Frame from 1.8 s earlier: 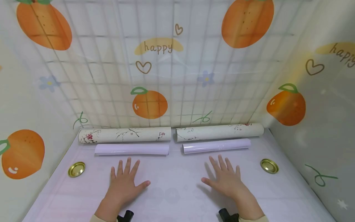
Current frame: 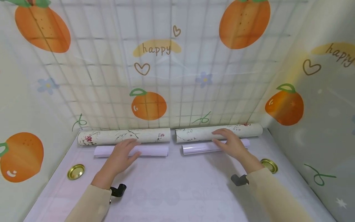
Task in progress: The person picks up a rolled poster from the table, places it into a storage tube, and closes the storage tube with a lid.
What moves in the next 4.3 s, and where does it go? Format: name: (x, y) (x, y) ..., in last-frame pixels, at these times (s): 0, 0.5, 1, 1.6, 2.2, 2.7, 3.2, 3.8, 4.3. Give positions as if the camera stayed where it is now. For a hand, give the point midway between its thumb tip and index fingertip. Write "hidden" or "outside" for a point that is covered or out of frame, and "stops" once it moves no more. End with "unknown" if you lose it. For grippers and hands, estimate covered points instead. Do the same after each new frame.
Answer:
white floral storage tube: (219, 133) (219, 133) (218, 132) (215, 132) (214, 132) (216, 133) (222, 130) (228, 139) (227, 149)
rolled lavender poster: (131, 150) (131, 150) (131, 150) (132, 151) (133, 150) (132, 152) (131, 149) (126, 144) (126, 141)
left hand: (153, 147) (154, 143) (154, 147) (154, 147) (155, 147) (155, 148) (154, 145) (150, 141) (150, 139)
right hand: (222, 136) (222, 128) (218, 131) (209, 130) (204, 132) (204, 131) (208, 128) (213, 134) (213, 144)

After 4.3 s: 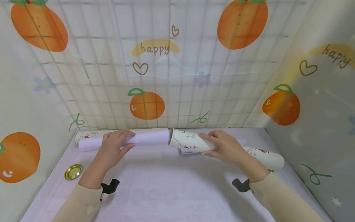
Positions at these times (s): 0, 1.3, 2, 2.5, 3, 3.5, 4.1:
white floral storage tube: (225, 149) (216, 159) stops
rolled lavender poster: (124, 141) (133, 142) (137, 142) (138, 143) stops
left hand: (148, 139) (161, 145) (165, 146) (165, 147) (162, 147) (141, 141) (128, 140)
right hand: (211, 144) (202, 152) (198, 152) stops

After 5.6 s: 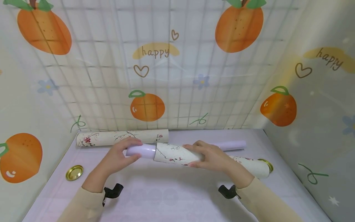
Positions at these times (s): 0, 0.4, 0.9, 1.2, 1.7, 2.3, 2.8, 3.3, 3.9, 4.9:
left hand: (155, 150) (158, 150) (160, 148) (159, 148) (151, 145) (152, 147) (159, 149) (164, 151) (167, 153) (154, 152)

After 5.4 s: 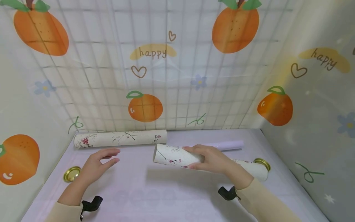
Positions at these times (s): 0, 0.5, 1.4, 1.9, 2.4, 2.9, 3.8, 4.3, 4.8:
white floral storage tube: (211, 162) (213, 162) (215, 163) stops
round gold lid: (72, 174) (72, 173) (72, 172) (73, 174) (72, 174) (72, 175) (80, 172) (90, 165) (102, 161)
left hand: (133, 154) (116, 157) (97, 164) (98, 168) (96, 170) (96, 171) (104, 170) (114, 162) (125, 157)

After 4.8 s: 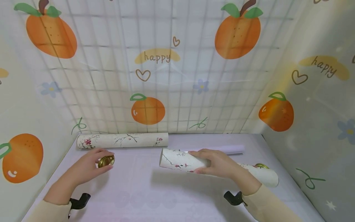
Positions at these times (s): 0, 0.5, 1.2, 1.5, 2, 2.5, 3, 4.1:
white floral storage tube: (219, 168) (218, 168) (215, 168) (214, 168) (213, 169) (212, 169) (210, 169) (205, 164)
round gold lid: (106, 162) (121, 157) (137, 154) (142, 153) (150, 154) (154, 156) (155, 155) (152, 152)
left hand: (128, 159) (142, 155) (155, 152) (159, 151) (166, 152) (168, 153) (169, 153) (168, 150)
right hand: (202, 160) (201, 161) (200, 161) (199, 161) (198, 161) (198, 161) (197, 161) (195, 158)

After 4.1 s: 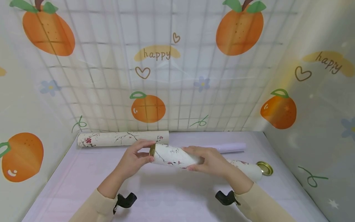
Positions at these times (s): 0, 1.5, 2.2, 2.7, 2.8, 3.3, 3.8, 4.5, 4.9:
white floral storage tube: (206, 163) (204, 163) (207, 164) (211, 161) (211, 161) (216, 156) (223, 145) (226, 135) (227, 135)
round gold lid: (153, 151) (149, 150) (152, 153) (153, 153) (153, 153) (158, 152) (168, 144) (175, 135) (177, 133)
left hand: (168, 149) (164, 149) (166, 152) (166, 152) (167, 152) (168, 151) (161, 149) (153, 140) (148, 135)
right hand: (196, 157) (192, 158) (195, 159) (196, 159) (196, 158) (200, 154) (208, 145) (211, 135) (212, 133)

